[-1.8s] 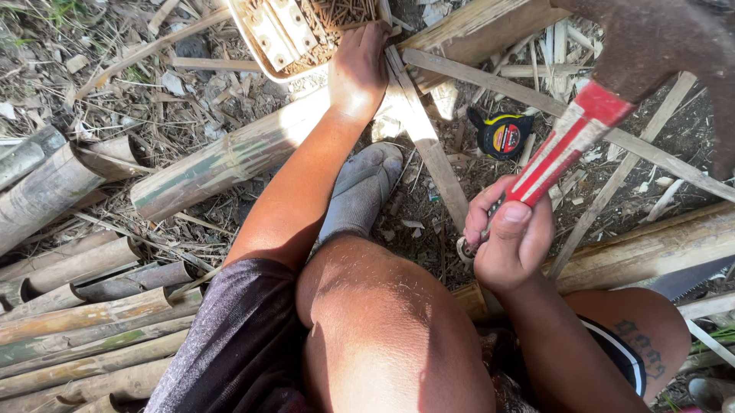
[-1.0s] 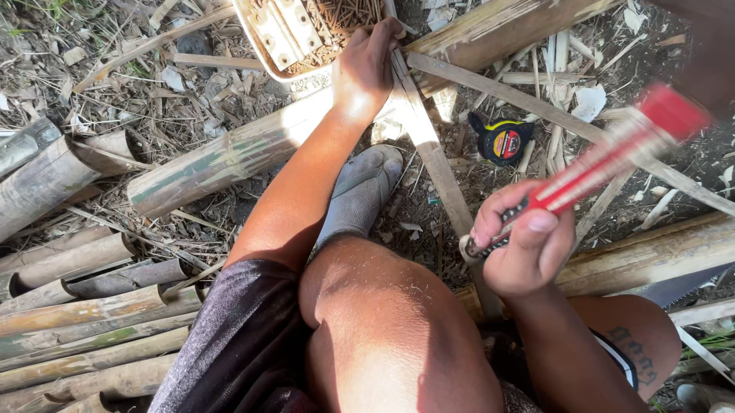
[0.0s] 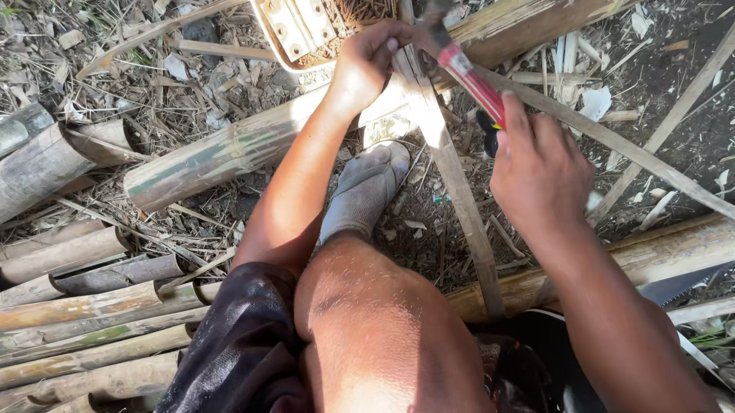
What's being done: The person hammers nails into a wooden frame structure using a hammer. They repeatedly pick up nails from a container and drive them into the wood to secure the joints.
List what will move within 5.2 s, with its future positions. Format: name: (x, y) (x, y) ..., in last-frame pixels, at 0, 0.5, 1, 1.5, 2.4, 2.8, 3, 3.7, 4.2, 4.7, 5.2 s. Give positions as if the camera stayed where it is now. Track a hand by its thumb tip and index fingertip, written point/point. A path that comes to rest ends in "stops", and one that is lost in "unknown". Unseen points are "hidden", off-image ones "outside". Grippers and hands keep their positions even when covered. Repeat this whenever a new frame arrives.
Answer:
claw hammer with red handle: (465, 71) (448, 82) (476, 64) (492, 35) (502, 167) (471, 136) (546, 132) (425, 96) (454, 59) (480, 54) (452, 111)
left hand: (396, 40)/(410, 30) (394, 44)/(403, 25) (394, 45)/(405, 32) (394, 47)/(406, 29) (396, 43)/(406, 31) (393, 46)/(408, 35) (390, 50)/(405, 33) (398, 58)/(404, 35) (393, 51)/(405, 39) stops
right hand: (502, 142)/(510, 99) (496, 136)/(489, 97) (531, 91)/(522, 56) (512, 93)/(526, 59) (461, 190)/(464, 182) (450, 182)/(454, 179) (496, 172)/(482, 175) (462, 127)/(475, 122) (497, 70)/(519, 74) (460, 144)/(465, 125) (462, 179)/(469, 166)

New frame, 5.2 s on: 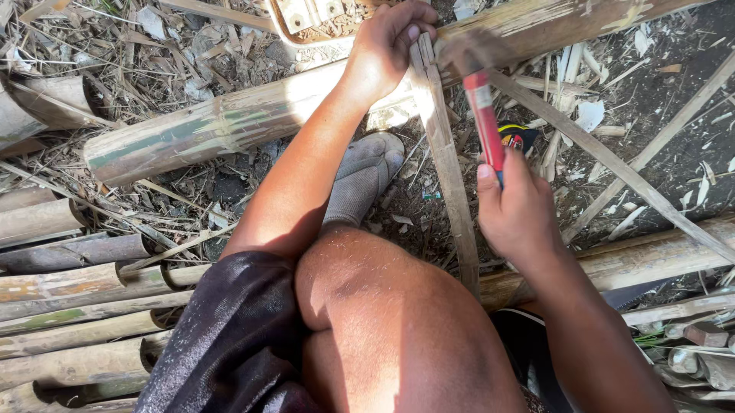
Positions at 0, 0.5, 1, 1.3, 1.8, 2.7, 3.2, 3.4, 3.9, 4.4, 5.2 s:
claw hammer with red handle: (481, 106) (566, 114) (588, 147) (656, 136) (451, 85) (492, 42) (491, 119) (571, 136) (671, 275) (669, 270) (486, 132)
right hand: (483, 178)/(490, 165) (515, 173)/(514, 167) (488, 155)/(489, 154) (537, 199)/(532, 191) (472, 137)/(486, 105) (510, 115)/(508, 81) (472, 219)/(485, 201) (480, 226)/(471, 207) (558, 277)/(542, 247) (507, 270)/(485, 252) (470, 208)/(467, 218)

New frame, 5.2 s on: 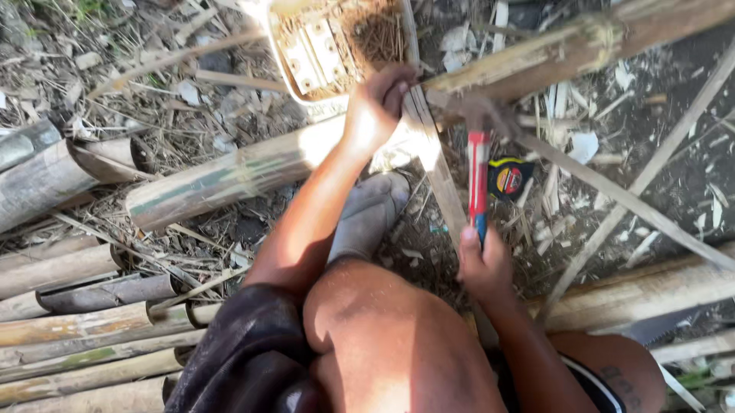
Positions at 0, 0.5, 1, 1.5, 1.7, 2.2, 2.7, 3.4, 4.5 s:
claw hammer with red handle: (478, 158) (454, 173) (476, 162) (478, 162) (473, 158) (470, 169) (491, 166) (453, 146) (540, 228)
small rusty nail: hidden hidden (355, 36) (389, 86) (394, 90) (399, 110) (400, 112) (403, 110) hidden
left hand: (401, 77)/(409, 65) (371, 44)/(376, 42) (356, 20)/(362, 27) (382, 91)/(385, 67) (388, 97)/(393, 93) (392, 117)/(397, 109) (397, 117)/(397, 110) (400, 117)/(399, 110) (408, 144)/(385, 75)
right hand: (468, 228)/(467, 239) (451, 237)/(449, 241) (468, 228)/(467, 240) (467, 227)/(466, 239) (464, 227)/(464, 239) (459, 231)/(473, 229) (470, 234)/(489, 228) (476, 216)/(497, 218) (477, 219)/(488, 226)

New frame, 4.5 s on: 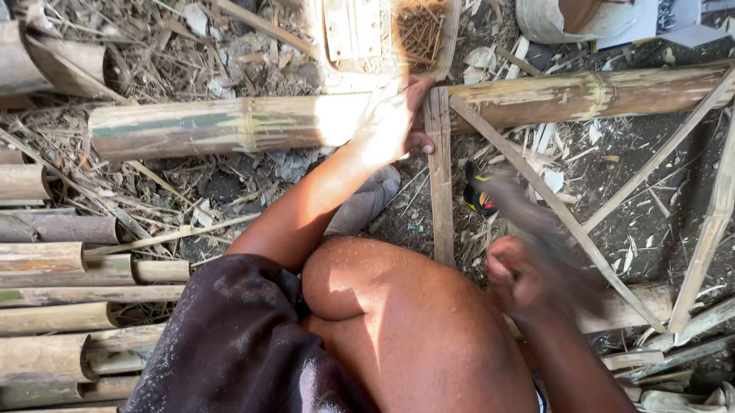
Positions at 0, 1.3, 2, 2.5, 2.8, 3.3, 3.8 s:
claw hammer with red handle: (540, 255) (478, 162) (472, 184) (477, 178) (475, 179) (473, 176) (468, 176)
left hand: (429, 151)/(430, 79) (421, 130)/(427, 83) (410, 29)/(416, 15) (426, 11)/(429, 10) (425, 30)/(428, 28) (432, 5)/(439, 3) (410, 31)/(403, 24)
right hand: (485, 236)/(489, 244) (479, 220)/(489, 222) (469, 240)/(466, 244) (470, 235)/(465, 243) stops

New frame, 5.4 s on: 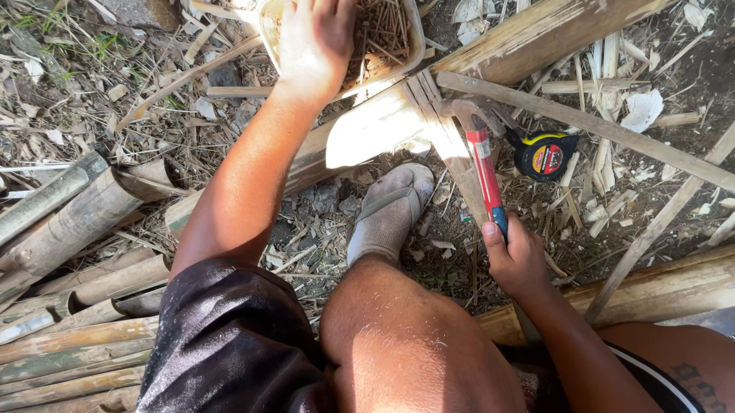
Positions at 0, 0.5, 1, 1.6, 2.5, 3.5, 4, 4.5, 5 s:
claw hammer with red handle: (482, 155) (480, 154) (483, 151) (498, 149) (517, 220) (514, 155) (645, 327) (481, 152) (505, 136)
right hand: (486, 222)/(489, 227) (486, 222)/(489, 228) (486, 222)/(488, 225) (491, 219)/(493, 230) (487, 247)/(492, 236) (507, 227)/(511, 224) (518, 246)/(515, 231) (525, 215)/(510, 220) (510, 208)/(515, 208)

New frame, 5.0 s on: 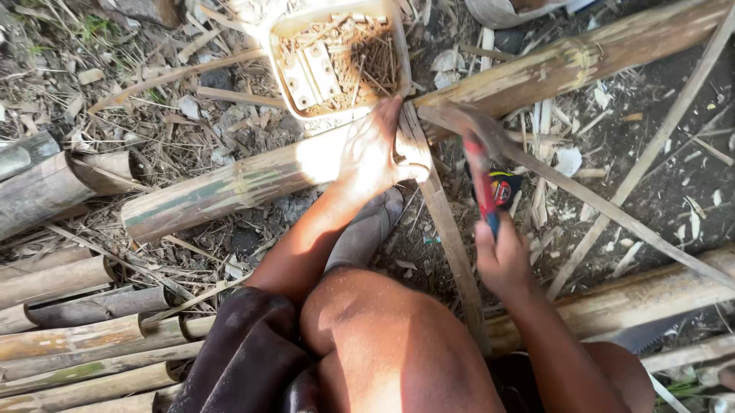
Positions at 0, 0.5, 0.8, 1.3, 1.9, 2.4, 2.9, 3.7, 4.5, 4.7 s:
claw hammer with red handle: (478, 163) (455, 182) (473, 168) (486, 165) (491, 167) (485, 168) (502, 218) (502, 169) (520, 126) (527, 123)
small rusty nail: hidden hidden hidden hidden (372, 56) (400, 66) (429, 75) hidden hidden hidden
left hand: (421, 171)/(392, 90) (363, 94)/(360, 73) (353, 54)/(348, 48) (356, 47)/(349, 40) (334, 39)/(341, 47) (359, 27)/(365, 11) (425, 72)/(430, 69) (444, 101)/(456, 92) (437, 92)/(445, 97) (440, 97)/(447, 100)
right hand: (481, 225)/(484, 226) (457, 237)/(462, 237) (463, 230)/(459, 240) (471, 227)/(461, 237) (474, 226)/(463, 236) (472, 225)/(461, 235) (481, 242)/(463, 245) (484, 222)/(467, 225) (503, 206)/(487, 200) (506, 202)/(488, 197)

